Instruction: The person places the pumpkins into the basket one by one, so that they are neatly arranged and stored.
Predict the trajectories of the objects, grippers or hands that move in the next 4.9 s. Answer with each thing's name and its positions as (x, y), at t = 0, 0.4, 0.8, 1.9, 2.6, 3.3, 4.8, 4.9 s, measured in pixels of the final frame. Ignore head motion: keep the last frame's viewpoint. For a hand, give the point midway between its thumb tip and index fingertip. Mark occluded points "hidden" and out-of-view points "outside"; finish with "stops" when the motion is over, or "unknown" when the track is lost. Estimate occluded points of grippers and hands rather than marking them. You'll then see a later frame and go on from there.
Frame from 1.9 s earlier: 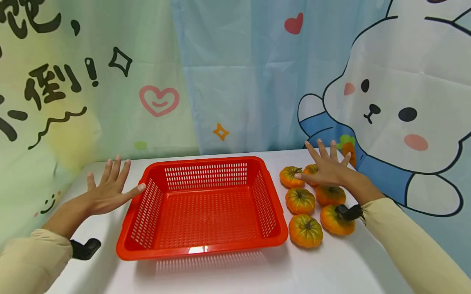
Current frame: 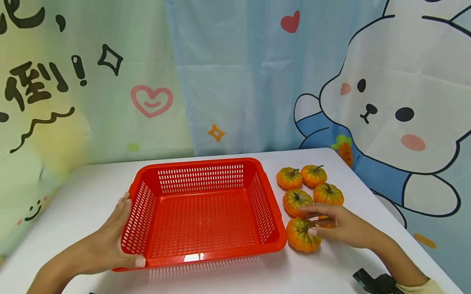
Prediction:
small orange pumpkin: (303, 234) (303, 234) (303, 237) (301, 220) (292, 200) (263, 188) (202, 196) (198, 199)
right hand: (308, 218) (304, 221) (301, 222) (301, 207) (294, 187) (267, 177) (204, 186) (200, 189)

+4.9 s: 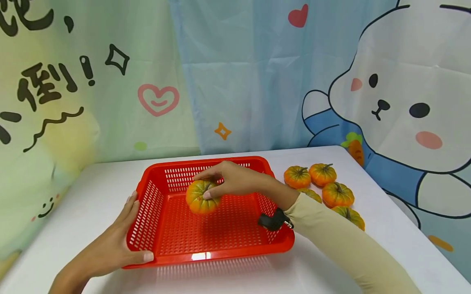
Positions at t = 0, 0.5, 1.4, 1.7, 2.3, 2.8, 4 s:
small orange pumpkin: (203, 198) (186, 215) (164, 237) (160, 239) (163, 241) stops
right hand: (206, 188) (190, 205) (167, 227) (163, 230) (168, 233) (169, 231) (207, 192)

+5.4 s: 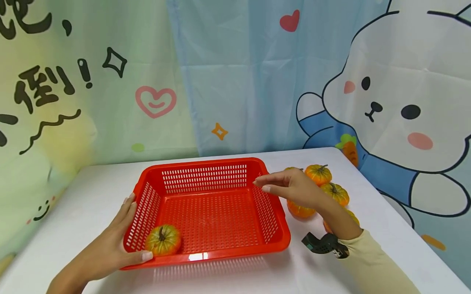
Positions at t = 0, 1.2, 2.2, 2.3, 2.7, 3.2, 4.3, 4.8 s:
small orange pumpkin: (302, 206) (302, 206) (298, 204) (297, 205) (295, 206) (294, 208) (295, 199) (296, 190)
right hand: (265, 184) (300, 180) (303, 188) (302, 189) (299, 194) (296, 198) (298, 190) (302, 181)

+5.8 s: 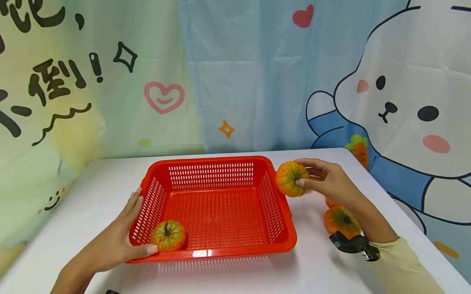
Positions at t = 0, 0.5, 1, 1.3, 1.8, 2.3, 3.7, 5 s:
small orange pumpkin: (292, 179) (270, 184) (253, 188) (241, 184) (214, 186) (199, 204) (201, 233) (203, 236)
right hand: (299, 171) (278, 175) (259, 179) (246, 176) (220, 177) (203, 194) (203, 223) (202, 214)

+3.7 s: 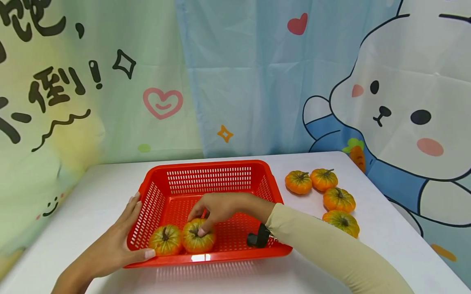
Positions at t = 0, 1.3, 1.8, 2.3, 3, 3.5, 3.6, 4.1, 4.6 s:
right hand: (201, 226) (200, 218) (208, 211) (219, 201) (231, 192) (247, 187) (251, 186) (270, 191) (290, 193)

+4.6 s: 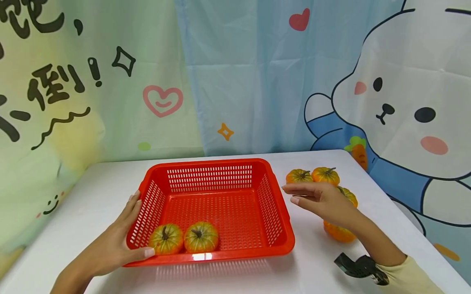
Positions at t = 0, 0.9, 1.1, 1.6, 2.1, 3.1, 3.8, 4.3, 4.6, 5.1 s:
small orange pumpkin: (341, 226) (341, 226) (341, 226) (341, 226) (341, 226) (339, 228) (332, 221) (322, 216) (318, 210) (309, 206)
right hand: (292, 192) (332, 195) (340, 195) (353, 198) (353, 203) (339, 215) (332, 209) (324, 202) (322, 197) (314, 192)

